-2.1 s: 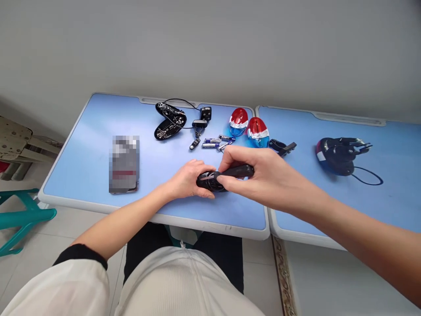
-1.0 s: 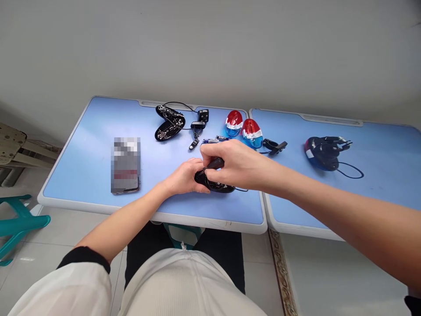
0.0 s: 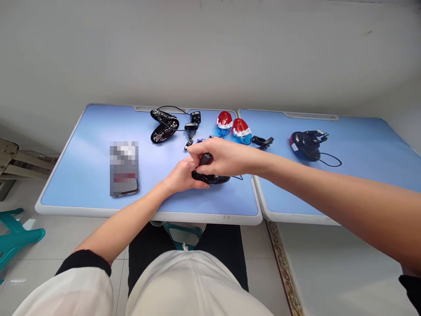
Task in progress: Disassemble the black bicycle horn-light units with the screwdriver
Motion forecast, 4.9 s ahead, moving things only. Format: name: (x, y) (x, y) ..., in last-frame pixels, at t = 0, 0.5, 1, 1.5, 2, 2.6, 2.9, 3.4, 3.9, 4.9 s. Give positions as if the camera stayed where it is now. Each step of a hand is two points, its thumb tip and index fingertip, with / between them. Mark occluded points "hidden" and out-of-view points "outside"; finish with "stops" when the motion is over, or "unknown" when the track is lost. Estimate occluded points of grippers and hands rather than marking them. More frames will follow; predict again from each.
left hand: (208, 187)/(207, 174) (208, 187)/(210, 166) (207, 185)/(208, 171) (207, 185)/(208, 170) (207, 186)/(207, 174) (207, 185)/(208, 168) (206, 185)/(208, 173) stops
right hand: (201, 169)/(204, 167) (199, 168)/(199, 169) (199, 168)/(200, 167) (197, 162)/(202, 160) (200, 160)/(200, 157) (195, 165)/(200, 161) (201, 164)/(204, 166) (198, 161)/(203, 160) (200, 163)/(200, 159) (206, 162)/(209, 159)

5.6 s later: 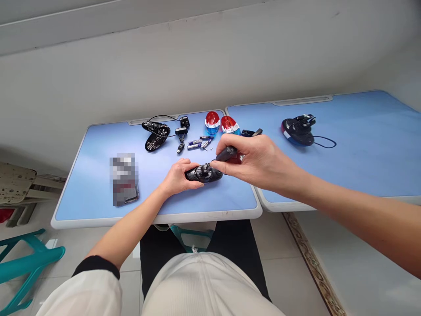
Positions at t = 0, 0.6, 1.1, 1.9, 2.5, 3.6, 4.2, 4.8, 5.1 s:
black-handled screwdriver: (224, 156) (222, 157) (221, 157) (216, 155) (220, 152) (222, 149) (233, 144) (229, 176) (221, 153)
black ring mounting clamp: (206, 169) (207, 169) (207, 169) (207, 168) (207, 167) (206, 167) (205, 166) (205, 163) (205, 143)
right hand: (215, 162)/(226, 161) (214, 162)/(222, 162) (215, 163)/(221, 162) (205, 161)/(215, 160) (212, 160)/(216, 155) (214, 158)/(216, 156) (228, 151)/(231, 150) (207, 164)/(211, 166) (205, 146)/(212, 148)

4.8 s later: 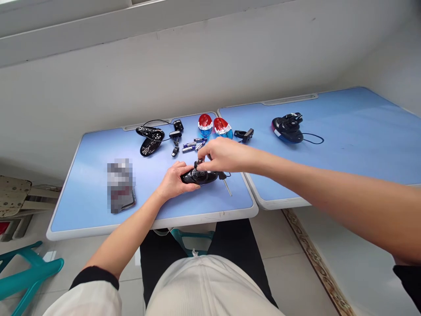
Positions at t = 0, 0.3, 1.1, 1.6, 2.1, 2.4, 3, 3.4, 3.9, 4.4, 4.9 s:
black-handled screwdriver: (222, 177) (214, 155) (263, 190) (224, 197) (263, 192) (248, 151) (236, 150) (228, 152) (228, 152) (225, 152) (223, 153)
black oval horn-light unit: (199, 177) (199, 175) (199, 170) (205, 169) (200, 173) stops
black ring mounting clamp: (199, 166) (198, 145) (201, 155) stops
left hand: (199, 186)/(198, 176) (199, 186)/(198, 174) (202, 180)/(197, 168) (207, 179)/(202, 167) (199, 181)/(199, 164) (201, 184)/(199, 165) stops
right hand: (201, 166)/(205, 168) (198, 149)/(205, 150) (226, 176)/(226, 176) (209, 178)/(204, 166) (246, 166)/(258, 179) (235, 148)/(253, 152) (227, 151)/(241, 151) (224, 155)/(233, 153) (221, 156)/(232, 152) (215, 158)/(227, 150) (220, 157)/(227, 154)

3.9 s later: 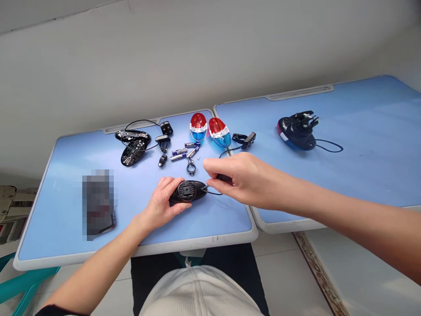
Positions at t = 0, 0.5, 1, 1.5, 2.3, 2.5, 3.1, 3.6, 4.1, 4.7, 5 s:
black-handled screwdriver: (221, 178) (217, 176) (216, 175) (212, 175) (214, 175) (215, 175) (215, 178) (217, 177) (213, 182) (213, 178) (215, 178)
right hand: (213, 180)/(226, 181) (205, 181)/(220, 176) (212, 179)/(220, 180) (211, 178)/(213, 177) (211, 178)/(212, 177) (208, 177)/(214, 178) (213, 182)/(212, 180) (208, 183)/(211, 177) (204, 189)/(218, 183) (212, 180)/(214, 181) (206, 181)/(217, 182)

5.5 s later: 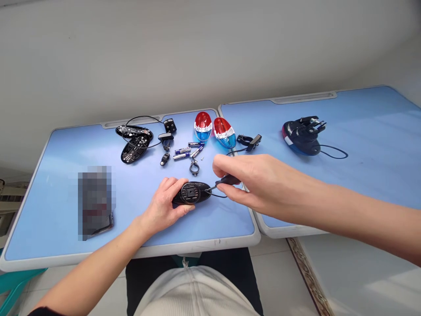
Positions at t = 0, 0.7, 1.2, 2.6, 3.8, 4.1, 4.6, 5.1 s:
right hand: (221, 183)/(227, 186) (217, 184)/(227, 187) (221, 181)/(221, 184) (221, 181)/(221, 185) (219, 179)/(229, 185) (215, 179)/(221, 178) (221, 181)/(224, 184) (215, 182)/(221, 182)

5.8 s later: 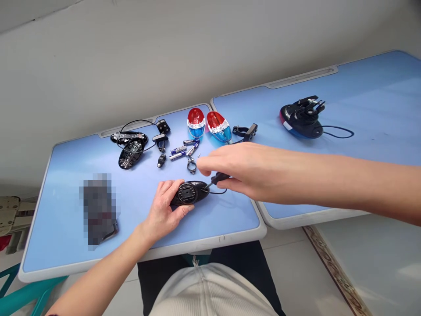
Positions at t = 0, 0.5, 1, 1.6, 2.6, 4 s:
right hand: (220, 181)/(217, 183) (214, 186)/(213, 189) (199, 182)/(213, 181) (214, 180)/(215, 183) (205, 184)/(218, 181) (217, 184)/(220, 187)

